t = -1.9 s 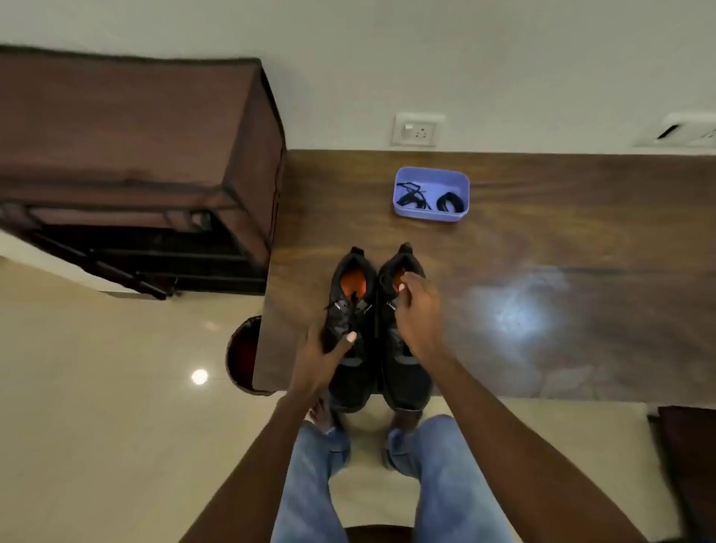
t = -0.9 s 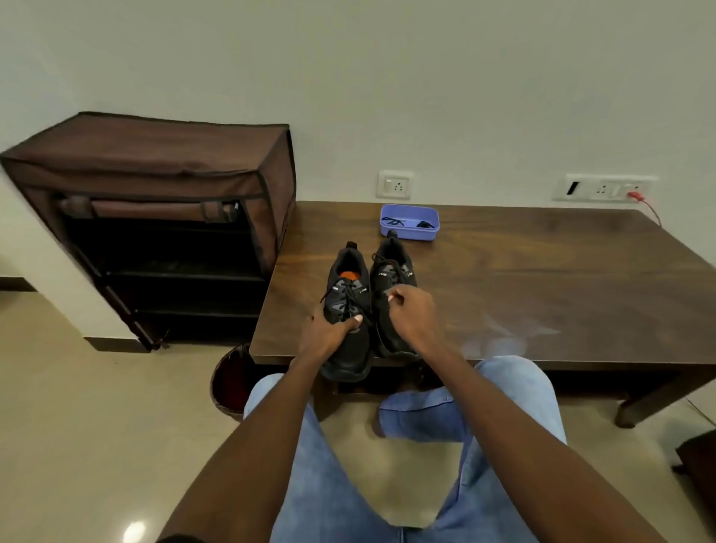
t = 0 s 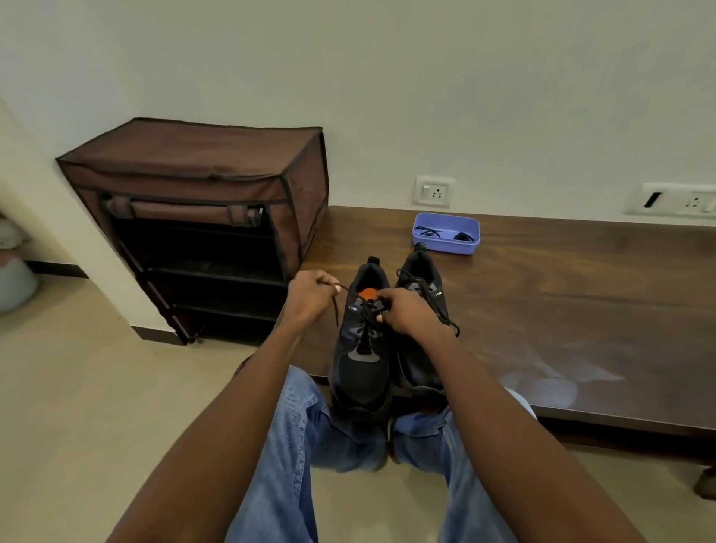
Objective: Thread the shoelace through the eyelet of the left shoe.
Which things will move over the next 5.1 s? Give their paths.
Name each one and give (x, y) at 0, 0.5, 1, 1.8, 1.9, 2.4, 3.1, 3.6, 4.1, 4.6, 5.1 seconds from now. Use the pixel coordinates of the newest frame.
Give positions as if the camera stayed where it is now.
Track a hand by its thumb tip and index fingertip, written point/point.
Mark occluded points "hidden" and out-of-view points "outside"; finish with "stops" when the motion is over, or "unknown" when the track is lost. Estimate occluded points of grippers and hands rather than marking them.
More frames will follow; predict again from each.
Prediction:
black sneaker with orange insole: (362, 339) (362, 334) (360, 334) (361, 333) (362, 334) (363, 329) (360, 326) (359, 334) (362, 334) (382, 326) (392, 330)
black sneaker with orange insole: (424, 322) (424, 322) (424, 322) (424, 322) (424, 322) (424, 322) (424, 322) (424, 322) (424, 322) (447, 322) (500, 318)
black shoelace: (352, 305) (332, 294) (358, 308) (361, 309) (363, 310) (363, 310) (366, 312) (366, 317) (370, 314) (391, 312) (401, 313)
left hand: (334, 288)/(337, 288) (293, 285)/(280, 268) (340, 288)/(345, 287) (361, 295)/(356, 296) (358, 293)/(357, 300) (336, 285)/(342, 287) (332, 279)/(345, 277) (355, 293)/(363, 294) (364, 294)/(366, 299) (388, 296)/(383, 300) (395, 298)/(395, 301)
right hand: (380, 314)/(374, 294) (382, 303)/(374, 290) (383, 300)/(379, 297) (364, 325)/(379, 322) (370, 317)/(382, 320) (418, 340)/(424, 351) (396, 331)/(401, 339) (384, 321)/(384, 327) (385, 298)/(385, 283) (430, 305)/(437, 280) (437, 286)/(430, 279)

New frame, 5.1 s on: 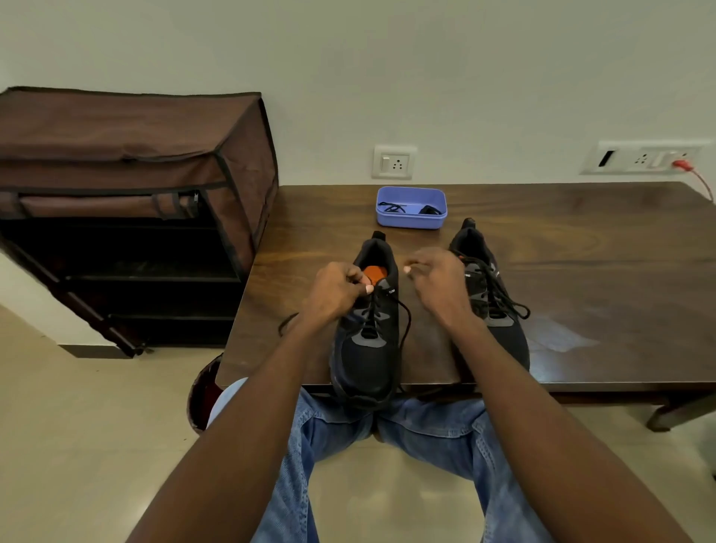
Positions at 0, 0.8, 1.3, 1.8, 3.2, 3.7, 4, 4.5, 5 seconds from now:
black shoelace: (374, 301) (370, 297) (358, 284) (362, 284) (376, 312) (376, 300) (382, 305) (370, 296) (361, 287)
left hand: (368, 287)/(367, 291) (359, 285)/(362, 285) (337, 260)/(333, 258) (259, 239)/(268, 245) (369, 274)/(353, 292) (351, 281)/(352, 275) (375, 286)/(370, 301) (354, 265)/(353, 268) (317, 260)/(322, 258)
right hand: (413, 269)/(404, 262) (386, 288)/(379, 291) (374, 291)/(368, 277) (421, 248)/(413, 247) (367, 274)/(389, 292) (392, 285)/(394, 290) stops

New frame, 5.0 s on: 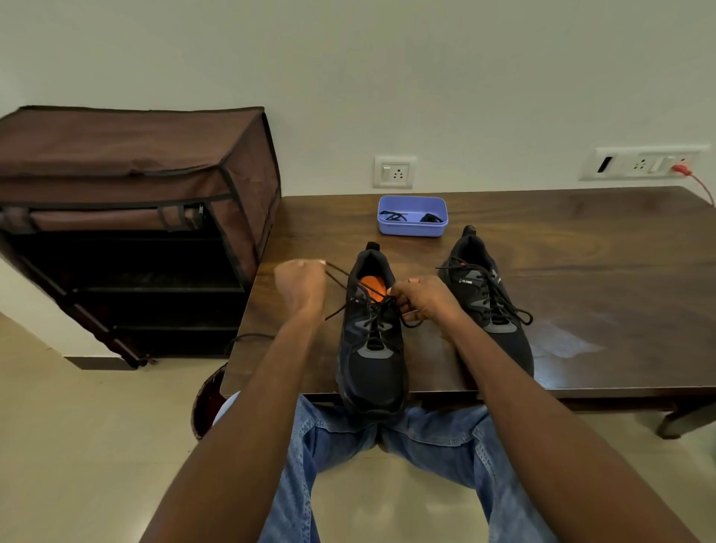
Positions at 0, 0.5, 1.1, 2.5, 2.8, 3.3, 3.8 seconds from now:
black shoelace: (364, 296) (376, 312) (377, 313) (356, 312) (359, 312) (360, 310) (387, 303)
left hand: (320, 269)/(325, 267) (375, 283)/(377, 284) (377, 293)/(378, 293) (356, 292)/(351, 299) stops
right hand: (390, 293)/(393, 297) (389, 290)/(392, 296) (390, 290)/(392, 297) (370, 294)/(364, 284) (378, 296)/(376, 305) (381, 292)/(374, 274) (444, 279)/(448, 267)

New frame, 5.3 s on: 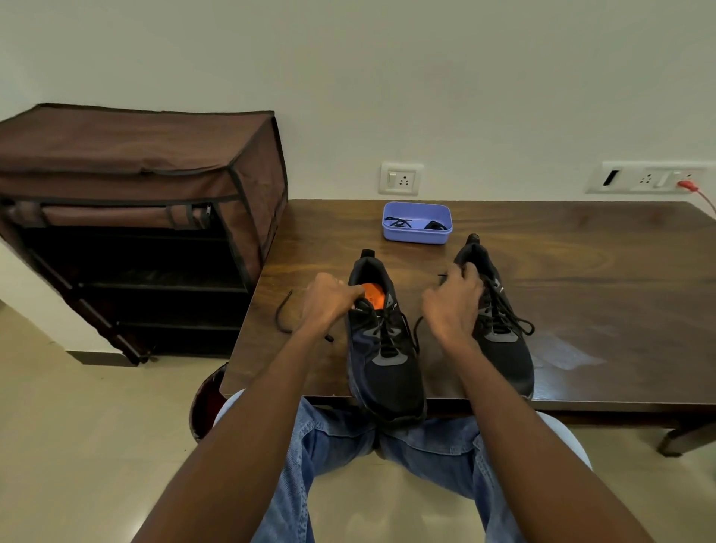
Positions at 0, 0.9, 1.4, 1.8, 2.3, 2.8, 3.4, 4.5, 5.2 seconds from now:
black shoelace: (389, 320) (382, 324) (378, 320) (381, 317) (373, 322) (385, 314) (394, 307) (375, 322) (394, 325)
right hand: (433, 289)/(448, 267) (388, 300)/(394, 289) (380, 304)/(373, 305) (393, 298)/(391, 305) (377, 310)/(372, 306) (407, 291)/(411, 271) (458, 283)/(456, 274) (378, 306)/(370, 305) (422, 295)/(424, 308)

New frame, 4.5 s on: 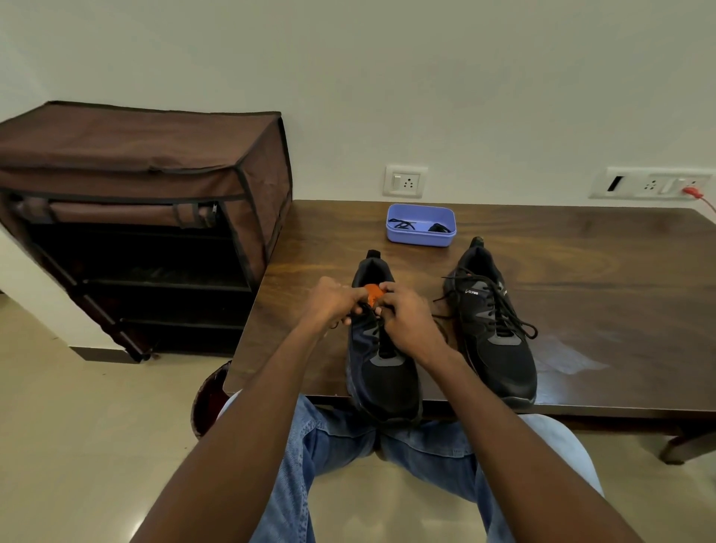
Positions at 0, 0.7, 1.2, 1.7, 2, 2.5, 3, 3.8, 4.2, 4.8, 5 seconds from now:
black shoelace: (379, 322) (398, 326) (392, 332) (393, 323) (389, 324) (389, 323) (364, 314) (350, 309) (385, 324) (363, 325) (378, 331)
left hand: (364, 297)/(361, 308) (364, 298)/(358, 309) (374, 301)/(368, 292) (379, 313)/(391, 312) (378, 318)/(376, 323) (383, 306)/(388, 300) (323, 293)/(317, 299) (278, 274)/(266, 270) (377, 308)/(379, 318) (310, 279)/(297, 266) (369, 289)/(355, 305)
right hand: (382, 307)/(374, 306) (427, 297)/(428, 309) (398, 299)/(396, 286) (404, 307)/(397, 304) (399, 305)/(393, 304) (395, 304)/(389, 302) (396, 304)/(390, 302) (393, 302)/(388, 294) (393, 299)/(386, 303) (394, 295)/(387, 303) (385, 301)/(393, 298)

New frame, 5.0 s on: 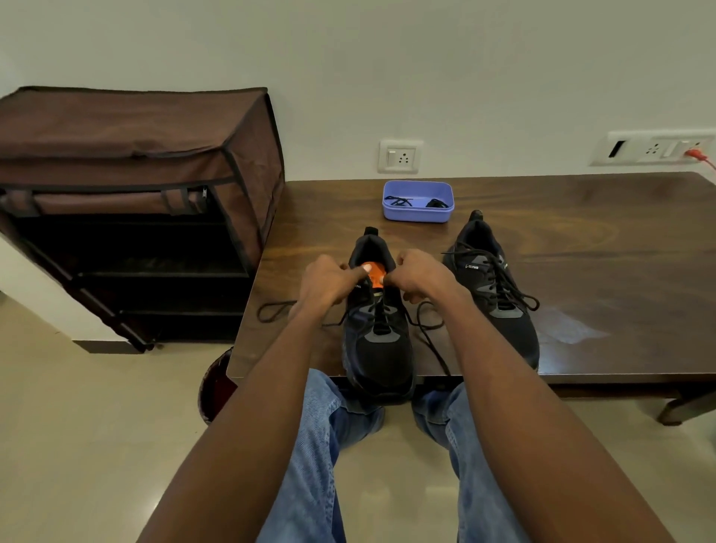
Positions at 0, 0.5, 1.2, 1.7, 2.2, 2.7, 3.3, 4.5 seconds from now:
black shoelace: (378, 309) (378, 309) (381, 309) (375, 305) (381, 303) (361, 297) (354, 303) (342, 298)
left hand: (368, 268)/(355, 284) (355, 278)/(352, 282) (380, 302)/(377, 275) (352, 291)/(356, 294) (389, 300)/(381, 307) (328, 275)/(329, 283) (346, 266)/(350, 268) (308, 265)/(303, 253)
right hand: (384, 279)/(392, 276) (405, 278)/(394, 266) (390, 281)/(388, 287) stops

